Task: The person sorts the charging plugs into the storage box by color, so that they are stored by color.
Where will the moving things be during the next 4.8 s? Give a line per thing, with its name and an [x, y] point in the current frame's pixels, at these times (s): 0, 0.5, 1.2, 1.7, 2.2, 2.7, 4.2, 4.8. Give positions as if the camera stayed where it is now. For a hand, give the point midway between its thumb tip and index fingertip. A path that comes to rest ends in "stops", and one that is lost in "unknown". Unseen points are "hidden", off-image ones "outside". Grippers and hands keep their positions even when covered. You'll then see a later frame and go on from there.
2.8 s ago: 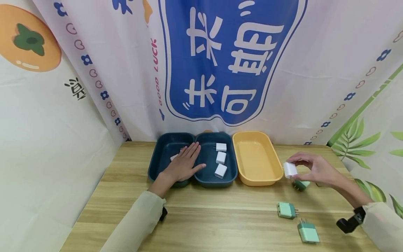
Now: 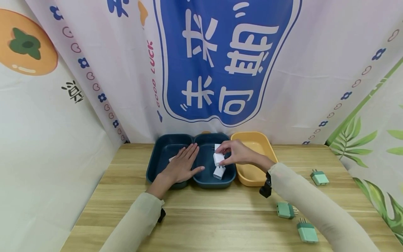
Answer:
white charging plug: [219, 159] [215, 162] [201, 164] stops
right hand: [212, 159] [208, 161] [208, 159] [219, 161] [234, 165] [251, 172] [278, 205] [276, 210]

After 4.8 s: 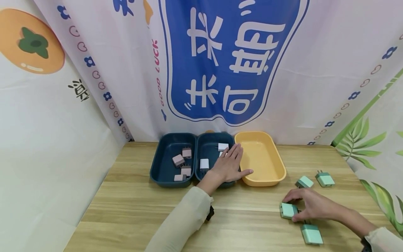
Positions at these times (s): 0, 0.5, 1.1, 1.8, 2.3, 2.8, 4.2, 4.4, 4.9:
green charging plug: [288, 211] [287, 209] [285, 204] [280, 184] [273, 172] [267, 161] [255, 147] [253, 146] [250, 147]
right hand: [280, 211] [279, 209] [276, 204] [271, 184] [265, 173] [260, 161] [248, 147] [247, 147] [243, 147]

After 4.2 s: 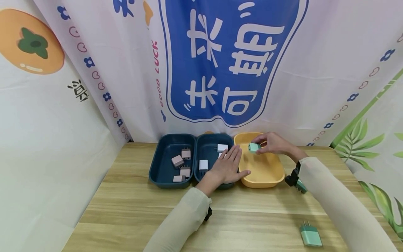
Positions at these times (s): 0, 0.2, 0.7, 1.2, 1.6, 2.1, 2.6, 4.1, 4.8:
right hand: [248, 148] [246, 148] [242, 149] [242, 146] [242, 146] [247, 148] [255, 155] [289, 202] [298, 226]

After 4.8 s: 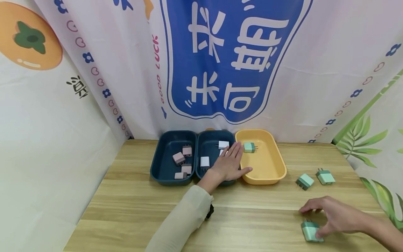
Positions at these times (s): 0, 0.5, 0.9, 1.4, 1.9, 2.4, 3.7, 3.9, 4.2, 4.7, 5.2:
green charging plug: [312, 232] [311, 231] [310, 228] [307, 221] [304, 216] [305, 203] [285, 167] [282, 164] [278, 158] [273, 152] [270, 146]
right hand: [300, 223] [300, 227] [299, 225] [296, 220] [294, 215] [297, 202] [277, 168] [274, 165] [270, 159] [266, 152] [263, 146]

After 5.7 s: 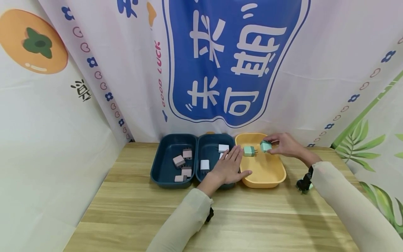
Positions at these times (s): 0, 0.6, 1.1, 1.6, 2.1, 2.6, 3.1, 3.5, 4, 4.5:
right hand: [259, 146] [258, 146] [260, 145] [266, 147] [272, 152] [281, 157] [287, 165] [292, 175] [297, 182] [297, 186]

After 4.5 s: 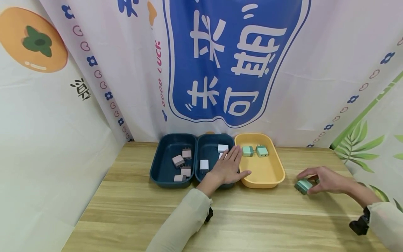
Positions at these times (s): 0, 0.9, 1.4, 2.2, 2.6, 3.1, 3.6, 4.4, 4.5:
green charging plug: [303, 186] [302, 187] [302, 184] [304, 171] [302, 166] [293, 160] [285, 157] [276, 154] [275, 153]
right hand: [296, 186] [294, 188] [293, 185] [295, 172] [294, 166] [285, 161] [277, 158] [267, 155] [266, 154]

